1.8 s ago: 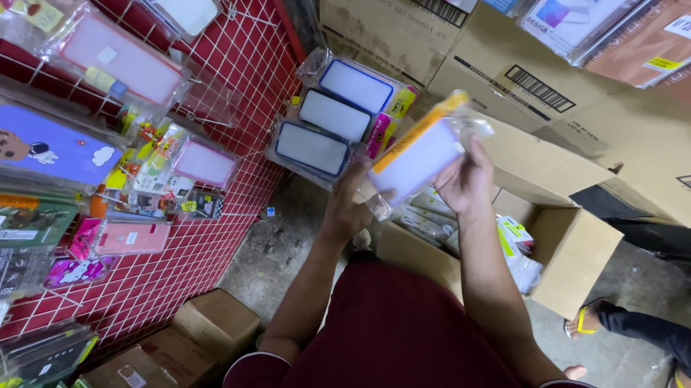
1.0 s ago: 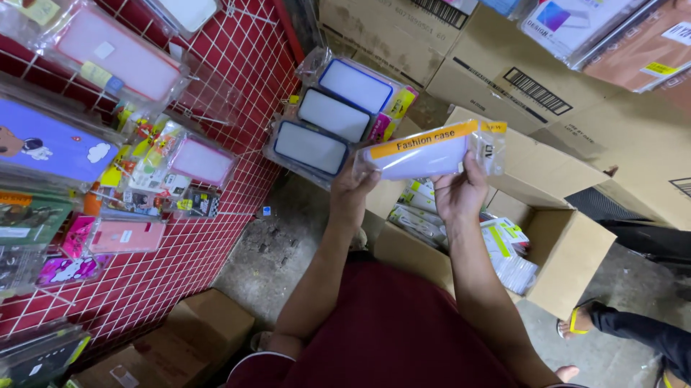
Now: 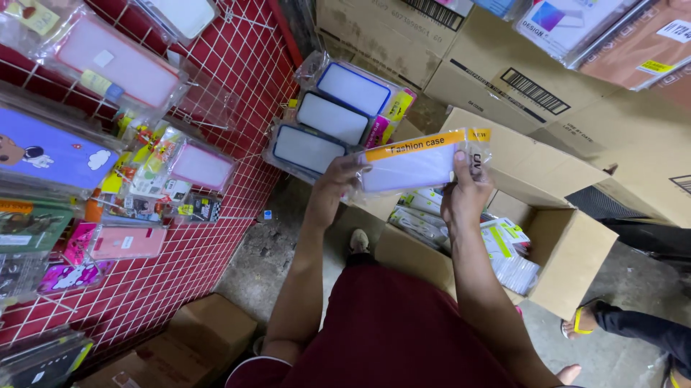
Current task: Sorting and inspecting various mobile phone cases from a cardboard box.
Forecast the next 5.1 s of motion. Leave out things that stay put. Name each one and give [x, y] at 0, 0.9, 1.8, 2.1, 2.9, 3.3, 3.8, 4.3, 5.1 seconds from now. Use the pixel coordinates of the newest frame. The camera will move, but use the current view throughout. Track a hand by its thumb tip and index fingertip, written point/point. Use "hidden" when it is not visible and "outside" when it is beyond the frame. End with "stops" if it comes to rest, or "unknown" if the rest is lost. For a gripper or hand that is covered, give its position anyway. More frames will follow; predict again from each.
lavender-rimmed translucent phone case: [408, 168] [406, 169] [407, 169] [398, 173] [375, 145] [431, 162] [428, 160] [402, 164] [333, 64]
clear bag with orange Fashion case strip: [422, 157] [419, 160] [420, 161] [412, 162] [447, 159] [442, 136] [436, 132] [414, 136] [363, 59]
left hand: [344, 184]/[359, 161] [364, 177]/[361, 166] [361, 179]/[358, 153] [357, 173]/[353, 158] [333, 166]/[329, 153] [384, 168]/[380, 158] [382, 162]/[380, 158] [361, 170]/[355, 160] [310, 42]/[305, 37]
right hand: [461, 154]/[460, 145] [456, 158]/[458, 147] [462, 156]/[464, 148] [448, 161]/[449, 155] [477, 151]/[484, 140] [482, 150]/[478, 141] [487, 148]/[474, 140] [448, 155]/[446, 146] [373, 85]/[380, 69]

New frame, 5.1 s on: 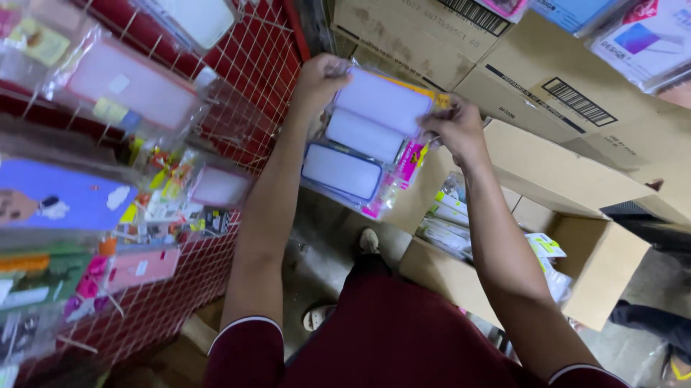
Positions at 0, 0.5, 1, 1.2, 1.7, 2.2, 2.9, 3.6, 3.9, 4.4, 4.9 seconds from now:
clear bag with orange Fashion case strip: [408, 86] [403, 86] [415, 105] stops
blue-rimmed translucent phone case: hidden hidden hidden hidden hidden hidden [506, 221] [507, 223] [495, 214] [502, 209] [563, 212]
clear bag with bright pink header: hidden hidden hidden hidden hidden hidden [503, 214] [503, 215] [489, 208] [497, 202] [574, 198]
left hand: [351, 71]/[344, 65] [357, 71]/[346, 59] [339, 65]/[327, 45] [378, 84]/[372, 69] [481, 215]/[489, 205] [481, 237]/[491, 235] [472, 225]/[480, 215] [465, 219]/[470, 214] [456, 220]/[459, 215] [443, 222]/[447, 218] [489, 231]/[490, 210]
right hand: [423, 118]/[430, 101] [416, 112]/[434, 88] [457, 123]/[475, 101] [508, 156]/[518, 140] [537, 229]/[529, 219] [500, 236]/[494, 229] [520, 227]/[520, 219] [511, 243]/[518, 233] [496, 235]/[504, 211] [503, 230]/[522, 201] [560, 224]/[569, 193]

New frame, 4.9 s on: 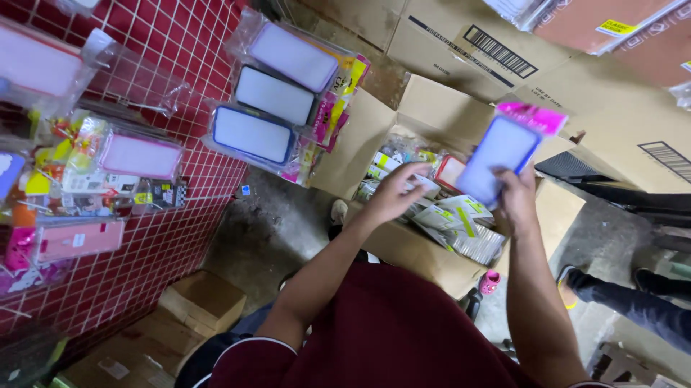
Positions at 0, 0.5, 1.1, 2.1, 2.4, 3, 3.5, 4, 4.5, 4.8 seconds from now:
blue-rimmed translucent phone case: [498, 161] [424, 141] [416, 132] [424, 122] [432, 124] [442, 127] [422, 135] [417, 148] [400, 164] [342, 164]
clear bag with bright pink header: [507, 145] [431, 125] [423, 114] [433, 108] [439, 113] [465, 110] [457, 110] [485, 100] [474, 111] [502, 106]
left hand: [425, 186]/[426, 165] [392, 186]/[386, 160] [380, 185]/[374, 176] [406, 194]/[401, 175] [398, 202]/[401, 204] [393, 169]/[396, 162] [379, 174]/[379, 166] [374, 178]/[373, 176] [366, 180]/[358, 163] [311, 182]/[304, 163]
right hand: [494, 173]/[503, 141] [450, 140]/[409, 118] [437, 126]/[396, 104] [453, 102]/[413, 86] [462, 100]/[423, 86] [499, 133]/[436, 89] [513, 86]/[499, 66] [553, 78]/[535, 56] [512, 97]/[496, 80] [552, 91]/[533, 71]

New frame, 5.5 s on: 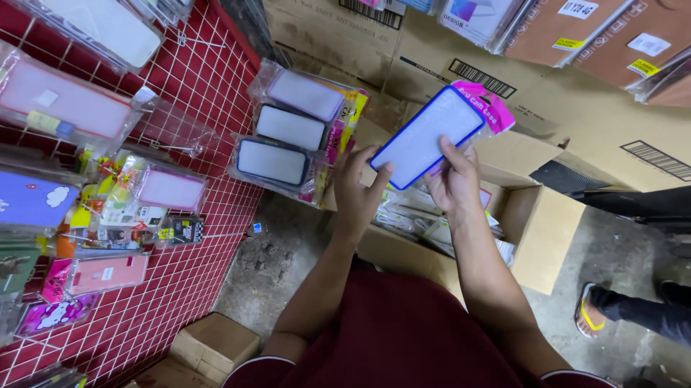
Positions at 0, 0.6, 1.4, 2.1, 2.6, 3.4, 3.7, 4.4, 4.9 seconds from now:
blue-rimmed translucent phone case: [428, 138] [352, 150] [271, 103] [275, 104] [264, 126] stops
clear bag with bright pink header: [477, 110] [392, 122] [280, 67] [281, 70] [297, 90] stops
red-rimmed translucent phone case: [484, 197] [484, 197] [484, 197] [484, 197] [484, 197] [450, 210] [440, 205] [366, 156] [323, 162]
clear bag with pale label: hidden hidden hidden hidden hidden [450, 196] [438, 190] [341, 149] [284, 166]
left hand: [390, 162]/[376, 145] [315, 183]/[311, 173] [246, 126]/[239, 130] [253, 123]/[239, 123] [342, 129]/[337, 123] [434, 204]/[433, 196] [418, 187]/[416, 180] [329, 208]/[317, 194] [295, 239]/[276, 224]
right hand: [446, 137]/[446, 116] [386, 133]/[388, 113] [294, 75]/[298, 64] [298, 78]/[304, 52] [398, 122]/[395, 111] [461, 217]/[467, 188] [450, 199]/[459, 187] [352, 167]/[335, 149] [311, 172]/[276, 177]

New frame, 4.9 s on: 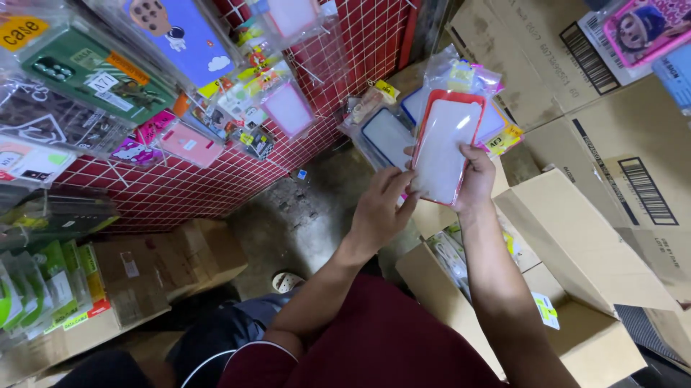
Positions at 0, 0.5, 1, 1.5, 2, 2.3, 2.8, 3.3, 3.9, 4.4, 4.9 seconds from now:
red-rimmed translucent phone case: [446, 148] [443, 149] [440, 141] [454, 123] [460, 118] [459, 117] [469, 109] [466, 110] [455, 150] [436, 158] [474, 120]
clear bag with pale label: [451, 127] [447, 131] [444, 124] [461, 106] [465, 105] [464, 101] [473, 97] [480, 89] [509, 90] [537, 83] [529, 73]
left hand: [417, 196]/[414, 173] [404, 192]/[405, 183] [399, 202]/[417, 196] [419, 182]/[417, 157] [421, 178]/[425, 171] [435, 168]/[439, 159] [440, 196]/[442, 191] [421, 164]/[424, 160] [414, 185]/[414, 182] [397, 179]/[395, 165] [424, 153]/[421, 135]
right hand: [468, 148]/[424, 133] [459, 149]/[423, 127] [462, 134]/[426, 111] [473, 124]/[432, 104] [478, 116]/[440, 95] [477, 115]/[444, 94] [499, 101]/[461, 77] [503, 108]/[450, 87] [565, 69]/[542, 57] [551, 88]/[541, 77] [532, 109]/[508, 87]

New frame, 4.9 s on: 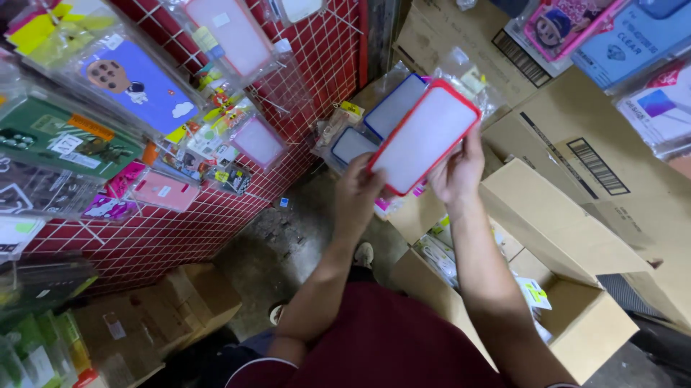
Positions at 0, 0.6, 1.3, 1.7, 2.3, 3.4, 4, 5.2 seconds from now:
red-rimmed translucent phone case: [424, 137] [440, 160] [429, 116] [428, 120] [435, 114] stops
clear bag with pale label: [466, 86] [470, 108] [454, 76] [448, 82] [456, 84] stops
packaged black phone case with pink tab: hidden hidden hidden hidden hidden hidden [492, 235] [507, 194]
left hand: [383, 174]/[378, 157] [398, 192]/[377, 160] [388, 129]/[383, 121] [390, 130]/[388, 127] [396, 133]/[389, 117] [477, 238]/[495, 221] [484, 233]/[493, 218] [490, 208]/[490, 199]
right hand: [473, 121]/[449, 104] [467, 152]/[449, 138] [460, 97]/[463, 94] [456, 102]/[463, 98] [469, 113]/[485, 91] [486, 243]/[492, 232] [491, 238]/[486, 236] [523, 186]/[510, 163]

